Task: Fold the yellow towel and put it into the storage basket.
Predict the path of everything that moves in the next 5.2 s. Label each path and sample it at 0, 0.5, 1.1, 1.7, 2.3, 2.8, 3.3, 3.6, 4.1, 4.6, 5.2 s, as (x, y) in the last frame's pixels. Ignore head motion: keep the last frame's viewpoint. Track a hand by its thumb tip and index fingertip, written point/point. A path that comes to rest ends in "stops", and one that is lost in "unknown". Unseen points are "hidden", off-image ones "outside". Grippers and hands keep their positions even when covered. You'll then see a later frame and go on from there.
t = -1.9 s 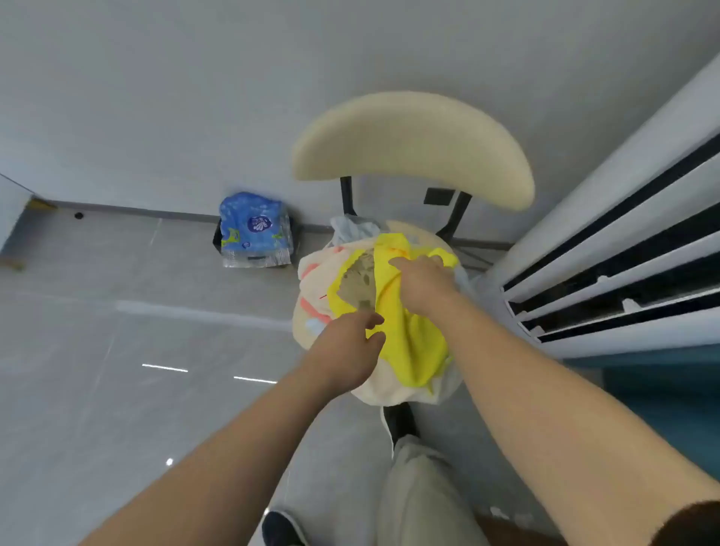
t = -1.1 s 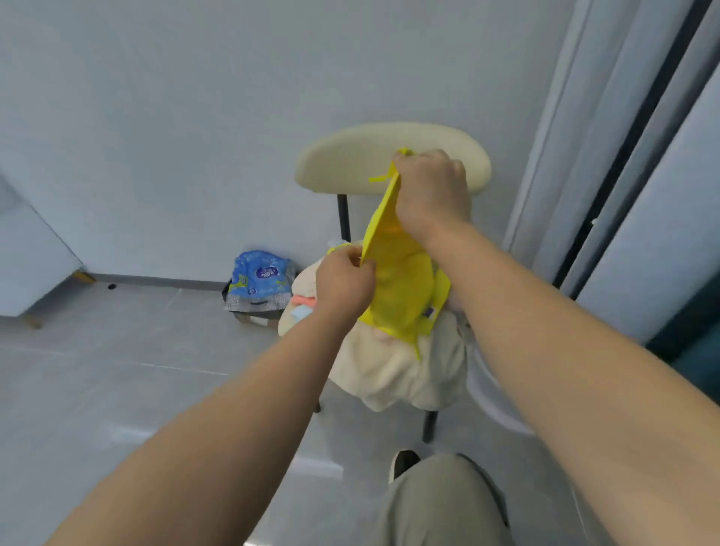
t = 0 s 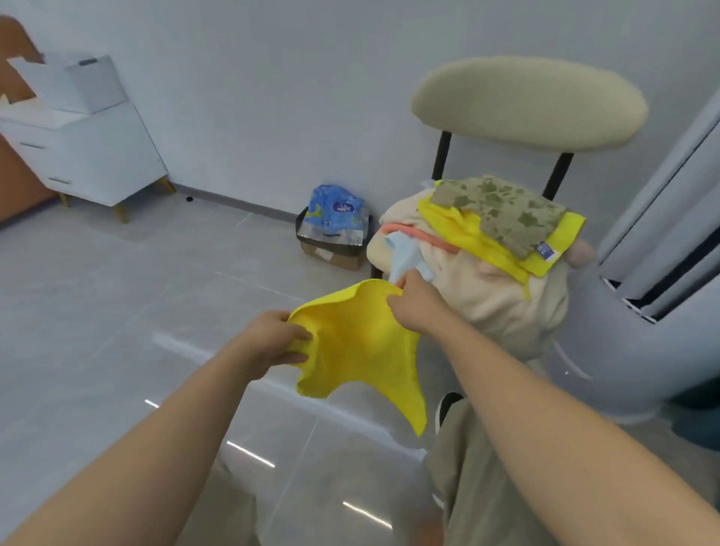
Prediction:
yellow towel: (362, 343) (326, 334) (313, 329) (324, 336) (304, 352) (307, 325) (295, 335) (298, 329) (296, 335) (303, 328) (305, 333)
left hand: (306, 337)/(308, 331) (287, 309)/(297, 307) (257, 300)/(274, 293) (258, 284)/(259, 276) (270, 301)/(279, 282) (285, 314)/(281, 287) (304, 279)/(302, 285) (299, 292)/(298, 285) (302, 303)/(305, 284) (317, 309)/(311, 289) (313, 312)/(315, 300)
right hand: (392, 295)/(398, 292) (359, 320)/(355, 320) (378, 333)/(370, 338) (363, 306)/(366, 311) (316, 355)/(318, 334) (329, 325)/(307, 311) (310, 307)/(322, 313) (324, 323)/(317, 324) (314, 319)/(308, 312) (316, 309)/(314, 291) (316, 303)/(320, 291)

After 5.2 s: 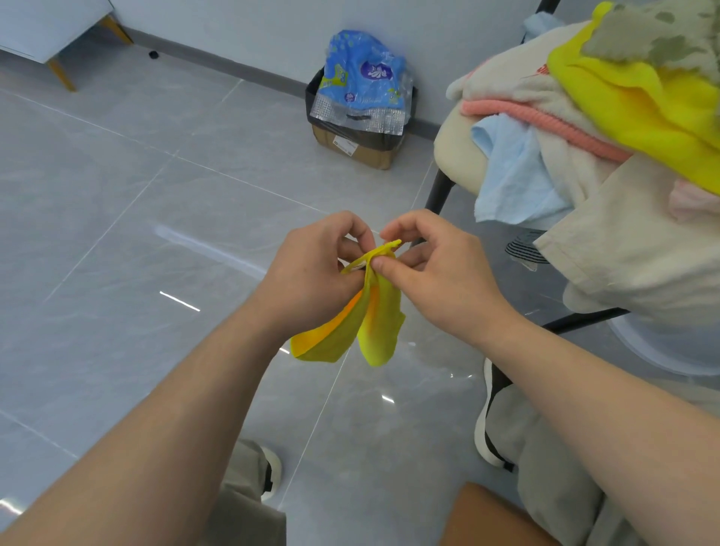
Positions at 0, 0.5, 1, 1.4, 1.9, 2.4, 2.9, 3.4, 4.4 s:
yellow towel: (356, 312) (361, 307) (367, 284) (365, 281) (357, 287) (380, 295) (354, 321) (364, 314) (352, 287)
left hand: (367, 272)/(372, 254) (327, 284)/(352, 265) (287, 284)/(317, 276) (317, 263)/(318, 263) (293, 244)/(301, 252) (364, 279)/(365, 241) (345, 272)/(361, 262) (349, 252)/(356, 257) (273, 227)/(278, 226)
right hand: (372, 259)/(381, 239) (387, 254)/(397, 254) (425, 249)/(438, 252) (431, 249)/(445, 248) (419, 251)/(418, 241) (381, 258)/(384, 259) (374, 293)/(379, 293) (376, 295)/(396, 289) (424, 284)/(431, 282)

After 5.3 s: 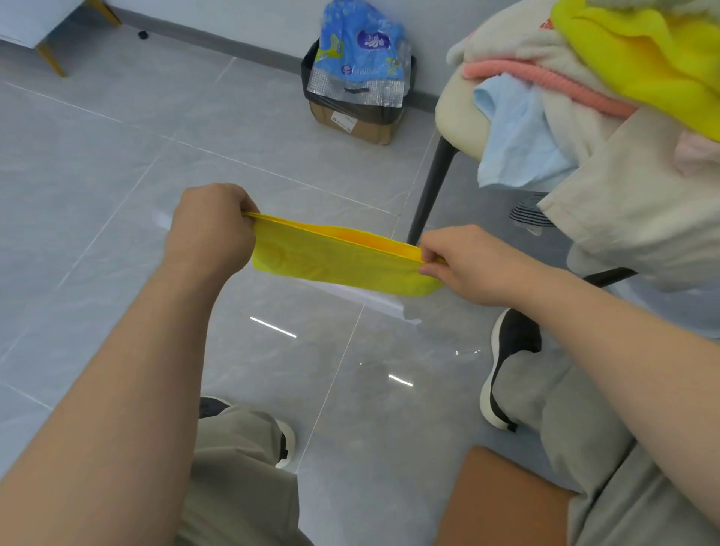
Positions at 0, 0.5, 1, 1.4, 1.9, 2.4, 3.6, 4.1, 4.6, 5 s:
yellow towel: (342, 256) (337, 264) (334, 265) (332, 264) (354, 243) (361, 149) (363, 182) (368, 193) (381, 208) (380, 214)
left hand: (231, 220)/(254, 212) (224, 227)/(249, 219) (213, 229)/(238, 223) (206, 234)/(232, 228) (241, 217)/(251, 217) (201, 114)/(210, 126) (257, 155)/(240, 108) (254, 175)/(252, 147) (296, 195)/(270, 146) (359, 215)/(341, 140)
right hand: (420, 267)/(434, 267) (430, 271)/(430, 266) (425, 274)/(431, 270) (433, 268)/(436, 269) (467, 199)/(464, 207) (526, 65)/(514, 83) (503, 102)/(484, 91) (474, 158)/(475, 122) (473, 163)/(473, 121) (407, 189)/(399, 130)

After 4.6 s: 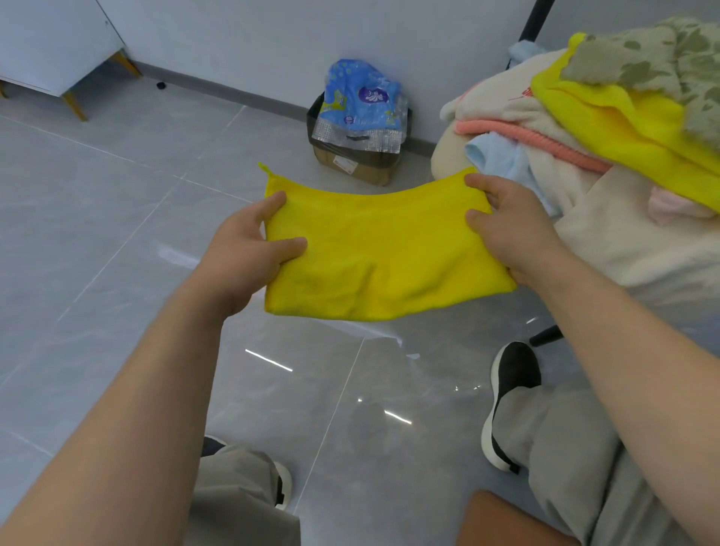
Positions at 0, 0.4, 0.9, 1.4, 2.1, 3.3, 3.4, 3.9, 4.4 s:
yellow towel: (382, 251) (382, 257) (374, 279) (366, 303) (352, 322) (375, 288) (377, 287) (356, 309) (380, 296)
left hand: (304, 239)/(281, 194) (362, 258)/(347, 191) (375, 256)/(375, 212) (360, 287)/(399, 230) (350, 302)/(400, 269) (319, 265)/(326, 262) (320, 265)/(324, 258) (367, 271)/(366, 273) (346, 251)/(337, 257)
right hand: (467, 211)/(466, 174) (407, 235)/(399, 182) (394, 259)/(364, 210) (397, 248)/(387, 228) (391, 277)/(396, 273) (447, 275)/(437, 277) (447, 277)/(423, 276) (374, 286)/(389, 283) (384, 261)/(400, 253)

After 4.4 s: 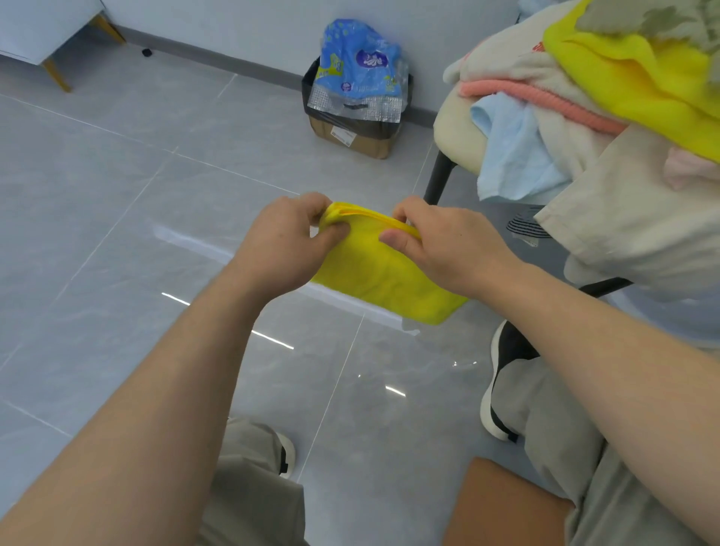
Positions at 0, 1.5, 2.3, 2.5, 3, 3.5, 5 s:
yellow towel: (380, 267) (379, 260) (363, 209) (374, 217) (374, 232) (379, 219) (388, 230)
left hand: (345, 220)/(335, 227) (361, 243)/(351, 222) (300, 159)/(309, 180) (309, 170)/(314, 189) (319, 189)/(316, 196) (323, 187)/(311, 192) (294, 232)/(304, 225)
right hand: (384, 229)/(401, 221) (390, 214)/(411, 230) (423, 168)/(418, 162) (441, 162)/(446, 175) (414, 197)/(412, 212) (436, 175)/(440, 192) (464, 209)/(459, 215)

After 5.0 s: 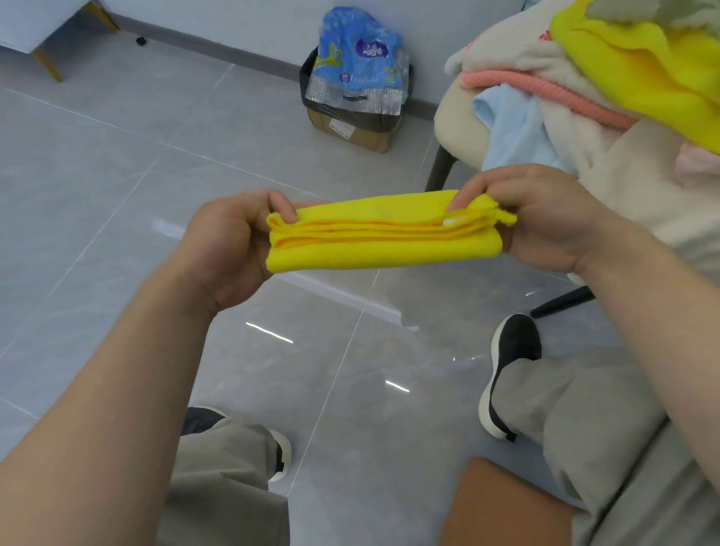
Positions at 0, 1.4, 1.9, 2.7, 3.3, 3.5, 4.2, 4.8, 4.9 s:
yellow towel: (385, 231) (371, 298) (263, 267) hidden outside outside outside outside outside
left hand: (286, 232)/(296, 225) (327, 286)/(332, 283) (171, 266)/(192, 268) unknown
right hand: (465, 208)/(460, 216) (417, 299)/(407, 298) (334, 241)/(329, 252) unknown

